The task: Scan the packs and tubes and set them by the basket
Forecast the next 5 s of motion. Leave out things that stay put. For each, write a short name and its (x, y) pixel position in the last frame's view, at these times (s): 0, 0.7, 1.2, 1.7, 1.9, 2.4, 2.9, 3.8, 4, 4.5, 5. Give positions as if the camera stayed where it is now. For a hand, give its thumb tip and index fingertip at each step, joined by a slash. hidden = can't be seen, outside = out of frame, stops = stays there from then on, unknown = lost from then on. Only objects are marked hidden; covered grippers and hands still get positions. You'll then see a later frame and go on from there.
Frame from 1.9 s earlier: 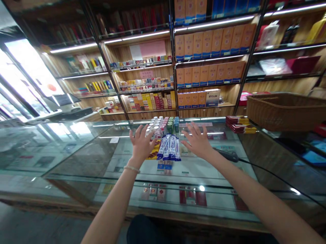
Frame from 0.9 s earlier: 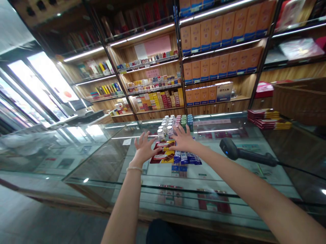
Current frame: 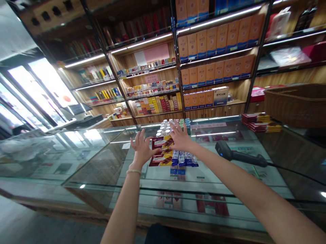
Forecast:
red and yellow snack pack: (162, 142) (186, 125) (219, 119) (224, 121) (226, 123) (230, 123) (223, 124) (229, 126) (229, 124) (229, 124) (225, 121)
left hand: (160, 147)/(152, 139) (184, 133)/(173, 122) (214, 124)/(204, 115) (216, 127)/(207, 117) (216, 130)/(212, 116) (225, 131)/(224, 116) (219, 129)/(218, 118) (228, 134)/(223, 119) (228, 134)/(221, 117) (221, 132)/(220, 114) (217, 129)/(213, 117)
right hand: (169, 148)/(170, 135) (193, 132)/(194, 119) (225, 125)/(226, 111) (229, 127)/(230, 115) (230, 129)/(231, 117) (230, 131)/(232, 118) (234, 127)/(235, 112) (232, 131)/(234, 117) (232, 131)/(235, 118) (235, 128)/(238, 117) (231, 127)/(232, 112)

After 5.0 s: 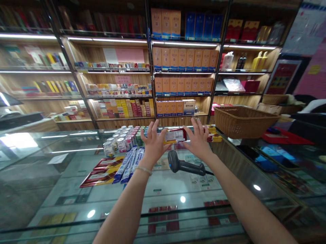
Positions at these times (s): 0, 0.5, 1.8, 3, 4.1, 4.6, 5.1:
red and yellow snack pack: (175, 136) (168, 137) (166, 135) (167, 136) (175, 138) stops
black handheld barcode scanner: (184, 165) (182, 164) (189, 150) (183, 160) (186, 164) stops
left hand: (170, 143)/(167, 130) (164, 144)/(161, 132) (162, 143)/(158, 131) (163, 143)/(159, 131) (169, 146)/(168, 132) (172, 145)/(172, 128) (172, 143)/(172, 130)
right hand: (183, 141)/(184, 127) (175, 178)/(178, 154) (185, 158)/(183, 151) (182, 167)/(183, 159) (185, 144)/(185, 130) (184, 144)/(184, 131) (185, 145)/(185, 127)

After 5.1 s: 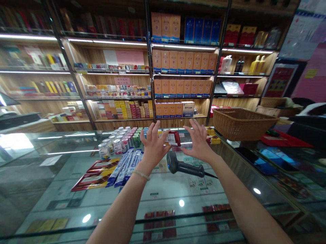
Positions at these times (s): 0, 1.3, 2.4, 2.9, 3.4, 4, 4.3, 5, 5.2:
red and yellow snack pack: (172, 138) (178, 138) (177, 130) (199, 127) (211, 126) (209, 131) stops
left hand: (169, 145)/(169, 131) (169, 145)/(164, 128) (171, 136)/(164, 127) (193, 132)/(187, 124) (207, 130)/(200, 125) (207, 136)/(199, 131) (206, 136)/(200, 133) stops
right hand: (182, 147)/(183, 128) (184, 145)/(187, 134) (188, 134)/(189, 128) (209, 131)/(207, 125) (220, 130)/(219, 125) (218, 136)/(217, 133) (218, 136)/(217, 133) (217, 139)/(216, 135) (216, 139)/(217, 135)

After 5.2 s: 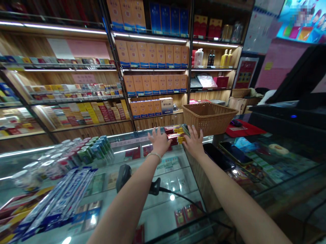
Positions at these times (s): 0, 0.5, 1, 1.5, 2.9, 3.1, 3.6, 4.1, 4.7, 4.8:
left hand: (170, 139)/(167, 138) (170, 145)/(164, 130) (161, 141)/(154, 128) (126, 146)/(119, 129) (9, 207)/(13, 191) outside outside outside outside outside
right hand: (184, 142)/(184, 137) (180, 144)/(180, 132) (175, 143)/(174, 132) (144, 146)/(141, 132) (49, 212)/(64, 184) (17, 237)/(40, 201) outside/(30, 221) outside/(21, 236) outside/(20, 226) outside/(22, 228)

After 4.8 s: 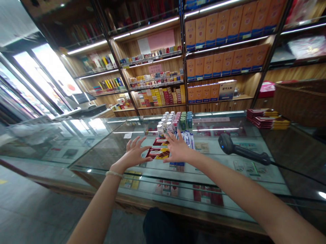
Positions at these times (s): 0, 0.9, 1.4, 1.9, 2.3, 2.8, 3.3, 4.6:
red and yellow snack pack: (157, 154) (184, 128) (215, 116) (224, 115) (227, 117) (223, 120) (235, 124) (231, 118)
left hand: (151, 159)/(150, 149) (177, 134)/(169, 123) (203, 124)/(197, 112) (210, 124)/(207, 111) (215, 126)/(216, 113) (217, 125)/(214, 114) (227, 131)/(229, 116) (220, 130)/(218, 110)
right hand: (162, 163)/(166, 146) (191, 133)/(193, 120) (221, 123)/(223, 109) (228, 123)/(233, 110) (226, 125)/(230, 112) (228, 127)/(232, 109) (226, 130)/(224, 115) (233, 125)/(234, 112)

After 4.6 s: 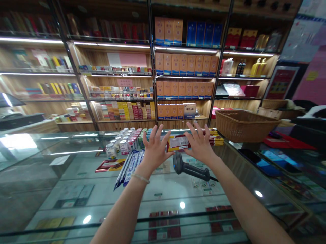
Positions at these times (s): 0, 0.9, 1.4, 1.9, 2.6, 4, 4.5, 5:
red and yellow snack pack: (179, 142) (168, 140) (166, 140) (166, 140) (166, 140) (167, 141) (172, 142) (174, 142)
black handheld barcode scanner: (190, 169) (182, 167) (183, 159) (191, 151) (191, 154) (188, 168) stops
left hand: (174, 152)/(170, 133) (162, 147)/(161, 136) (160, 149)/(159, 137) (160, 149)/(158, 137) (161, 148)/(158, 136) (162, 148)/(159, 136) (165, 150)/(164, 137) (168, 150)/(168, 135)
right hand: (185, 147)/(184, 135) (180, 177)/(181, 155) (186, 166)/(184, 158) (189, 160)/(187, 152) (189, 164)/(186, 152) (183, 147)/(184, 136) stops

